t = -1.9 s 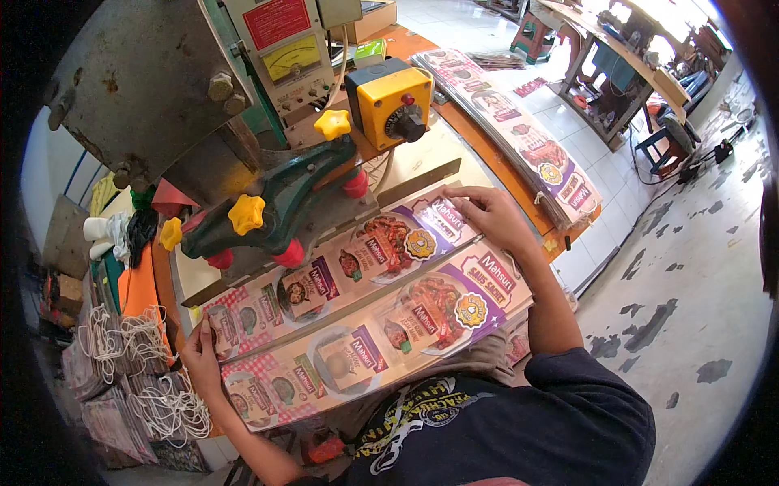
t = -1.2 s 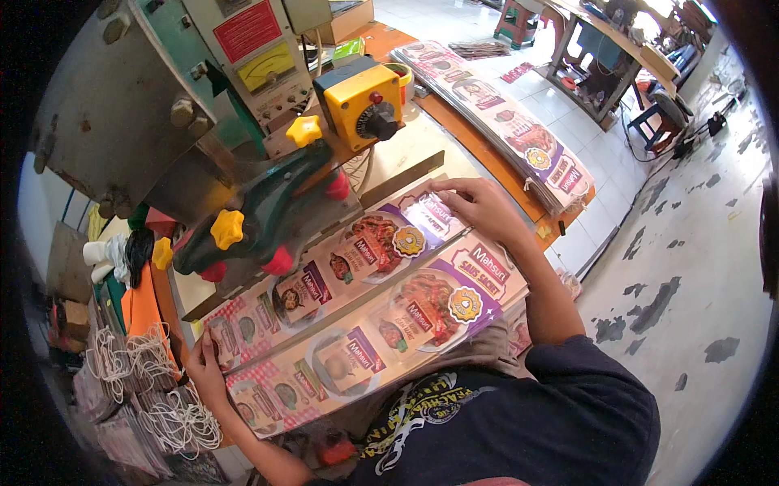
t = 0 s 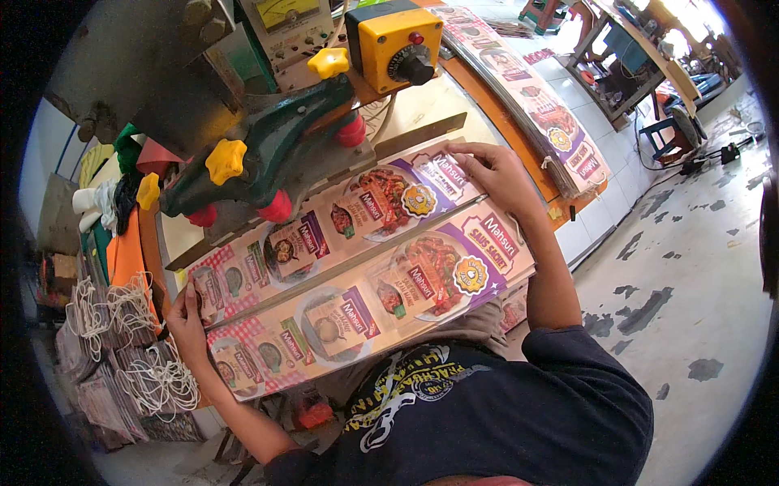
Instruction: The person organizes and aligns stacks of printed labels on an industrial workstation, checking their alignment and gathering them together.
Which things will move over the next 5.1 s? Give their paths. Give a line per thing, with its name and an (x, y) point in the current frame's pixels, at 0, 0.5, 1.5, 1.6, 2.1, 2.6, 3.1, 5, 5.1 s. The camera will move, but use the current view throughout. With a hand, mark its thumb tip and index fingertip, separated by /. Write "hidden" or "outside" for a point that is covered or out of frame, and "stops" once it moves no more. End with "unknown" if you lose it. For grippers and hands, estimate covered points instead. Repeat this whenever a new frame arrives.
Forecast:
left hand: (189, 289)/(190, 280) (191, 287)/(193, 280) (192, 289)/(191, 278) (192, 289)/(190, 277) (192, 290)/(192, 280) (193, 289)/(193, 278) (192, 290)/(192, 279) (211, 315)/(202, 297) (211, 315)/(202, 298)
right hand: (462, 159)/(455, 151) (463, 158)/(455, 149) (463, 158)/(454, 147) (463, 158)/(454, 149) (462, 158)/(453, 150) (462, 158)/(453, 149) (462, 158)/(454, 149) (480, 176)/(469, 157) (481, 177)/(469, 158)

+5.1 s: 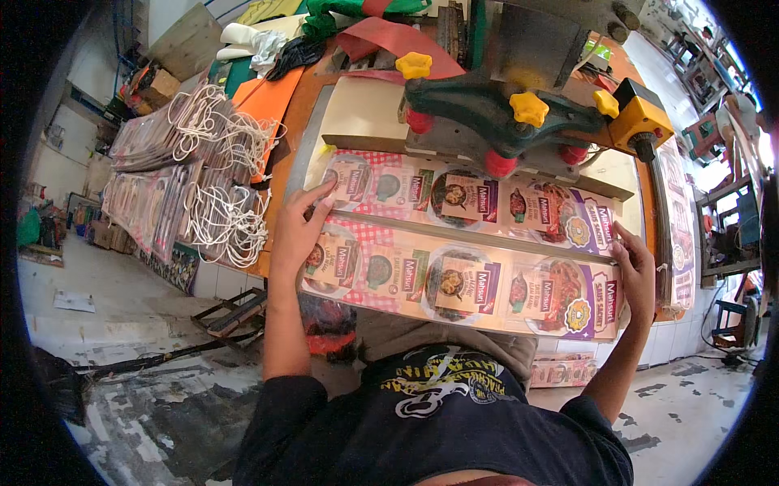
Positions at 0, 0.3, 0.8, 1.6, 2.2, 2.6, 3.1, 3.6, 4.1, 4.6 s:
pink printed Mahsuri label strip: (487, 202) (485, 201) (488, 201) (488, 202) (495, 202) (494, 203) (496, 200) (492, 207) (533, 240) (593, 268)
left hand: (330, 201)/(331, 181) (330, 200)/(332, 181) (330, 201)/(331, 180) (321, 198)/(326, 180) (328, 174)/(326, 158) (331, 174)/(329, 159) (327, 172)/(327, 156) (312, 169)/(307, 150) (282, 231)/(295, 214) (390, 266)/(404, 235)
right hand: (617, 245)/(616, 226) (616, 242)/(614, 224) (616, 243)/(615, 225) (612, 243)/(611, 225) (612, 224)/(611, 213) (610, 223)/(609, 211) (610, 224)/(607, 208) (618, 232)/(616, 209) (669, 255)/(680, 224) (748, 238)/(763, 222)

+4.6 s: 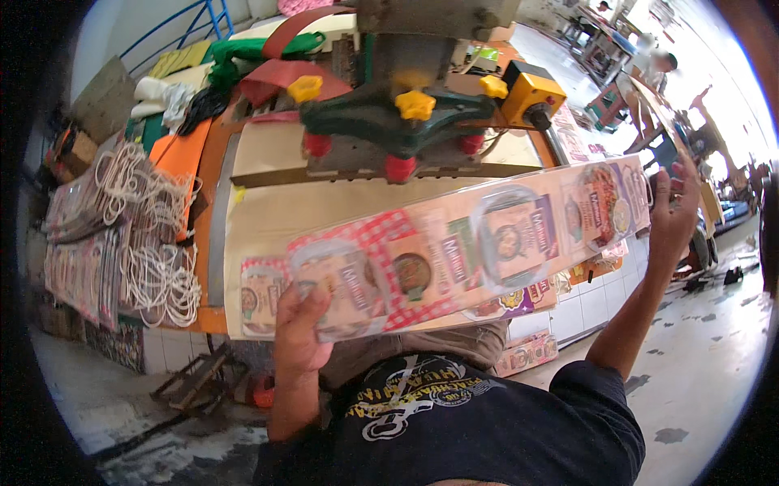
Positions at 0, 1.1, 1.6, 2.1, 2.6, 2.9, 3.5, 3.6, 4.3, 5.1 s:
pink printed Mahsuri label strip: (505, 243) (525, 261) (537, 218) (485, 254) (517, 235) (524, 226) (549, 212) (558, 218) (469, 258) (415, 285)
left hand: (317, 292)/(323, 261) (417, 281)/(431, 277) (431, 273)/(440, 261) (442, 277)/(448, 256) (441, 277)/(449, 267) (444, 275)/(449, 264) (439, 274)/(441, 262) (442, 276)/(445, 265) (242, 314)/(241, 288) (192, 290)/(197, 259)
right hand: (661, 171)/(675, 152) (404, 242)/(403, 230) (412, 229)/(410, 214) (442, 188)/(437, 165) (429, 222)/(438, 205) (436, 223)/(442, 207) (441, 219)/(458, 212) (451, 218)/(468, 213) (666, 147)/(670, 154) (621, 171)/(607, 169)

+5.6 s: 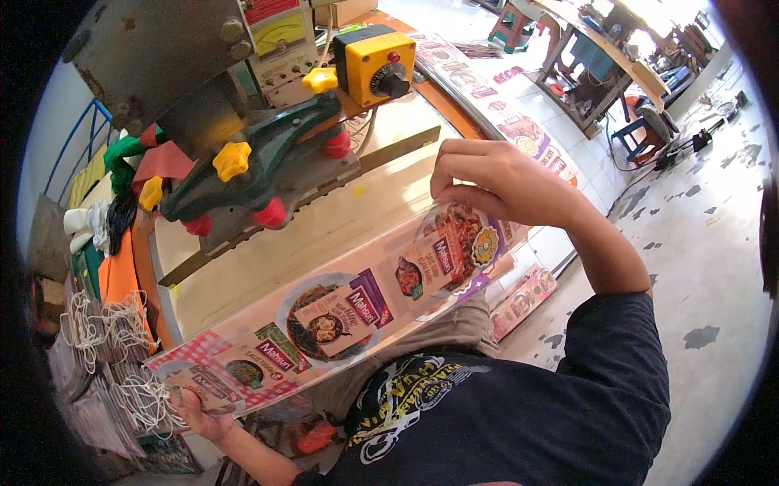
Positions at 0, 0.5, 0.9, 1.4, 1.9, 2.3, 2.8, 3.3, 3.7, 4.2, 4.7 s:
pink printed Mahsuri label strip: (368, 296) (341, 301) (298, 306) (301, 295) (301, 298) (313, 293) (343, 301) (338, 294) (340, 288) (378, 349) (369, 358)
left hand: (185, 396)/(175, 365) (174, 409)/(167, 383) (156, 420)/(152, 397) (154, 410)/(152, 387) (160, 409)/(155, 386) (164, 406)/(159, 383) (177, 394)/(168, 371) (184, 391)/(176, 364) (185, 384)/(179, 356) (200, 418)/(195, 385) (204, 432)/(204, 419)
right hand: (448, 200)/(446, 187) (495, 121)/(488, 111) (593, 80)/(595, 80) (602, 126)/(600, 131) (566, 200)/(563, 202) (590, 181)/(588, 179) (567, 134)/(532, 134) (540, 122)/(515, 132) (524, 131)/(502, 136) (508, 172)/(486, 176) (519, 260)/(505, 241)

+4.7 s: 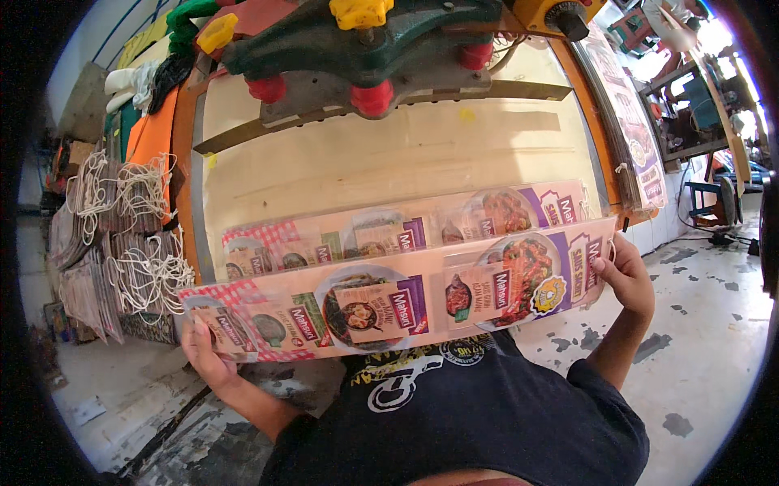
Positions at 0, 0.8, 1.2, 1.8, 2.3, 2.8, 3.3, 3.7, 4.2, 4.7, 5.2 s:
pink printed Mahsuri label strip: (416, 299) (426, 275) (425, 251) (410, 250) (406, 247) hidden hidden hidden hidden hidden hidden
stack of pink printed Mahsuri label strips: (416, 231) (416, 231) (416, 231) (392, 270) (389, 269) (375, 206) (385, 204) (387, 205) (393, 196) (382, 149) (380, 149)
left hand: (196, 323)/(200, 307) (179, 296)/(174, 278) (217, 274)/(209, 261) (242, 260)/(232, 262) (232, 258)/(227, 255) (214, 251)/(195, 231) (217, 247)/(196, 227) (217, 250)/(199, 229) (232, 246)/(221, 231) (226, 210)/(215, 198) (223, 209)/(208, 194)
right hand: (596, 260)/(587, 233) (608, 248)/(603, 227) (599, 225)/(604, 223) (585, 223)/(585, 219) (591, 212)/(583, 192) (589, 198)/(590, 162) (582, 199)/(583, 165) (582, 200)/(582, 165) (577, 197)/(579, 170) (566, 157)/(565, 141) (572, 156)/(570, 139)

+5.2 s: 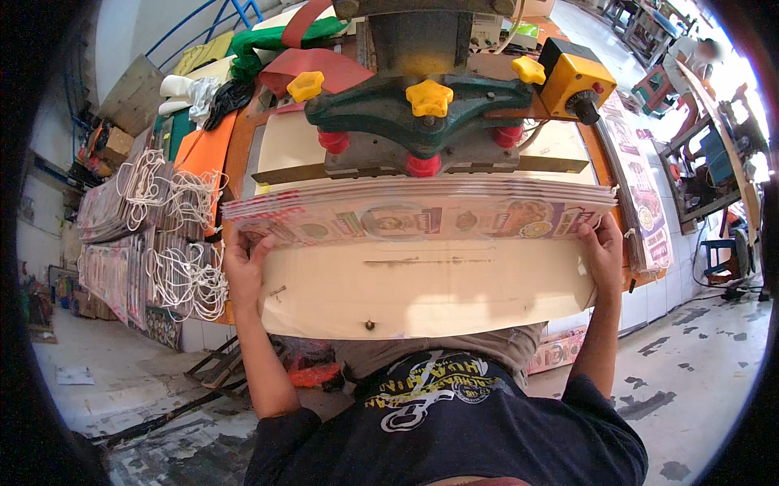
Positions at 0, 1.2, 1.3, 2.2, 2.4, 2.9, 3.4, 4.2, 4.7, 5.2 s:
stack of pink printed Mahsuri label strips: (424, 210) (442, 212) (443, 212) (439, 213) (441, 213) (436, 211) (433, 212) stops
left hand: (267, 237)/(255, 220) (224, 239)/(220, 227) (224, 239)/(220, 228) (223, 242)/(222, 232) (224, 242)/(222, 233) (232, 237)/(222, 222) (234, 239)/(227, 225) (249, 232)/(239, 217) (244, 235)/(230, 220) (232, 238)/(227, 223)
right hand: (584, 223)/(584, 207) (604, 219)/(610, 203) (604, 219)/(610, 202) (612, 223)/(614, 206) (616, 223)/(615, 207) (617, 217)/(621, 195) (605, 219)/(606, 192) (593, 215)/(602, 188) (601, 212)/(606, 186) (588, 218)/(586, 197)

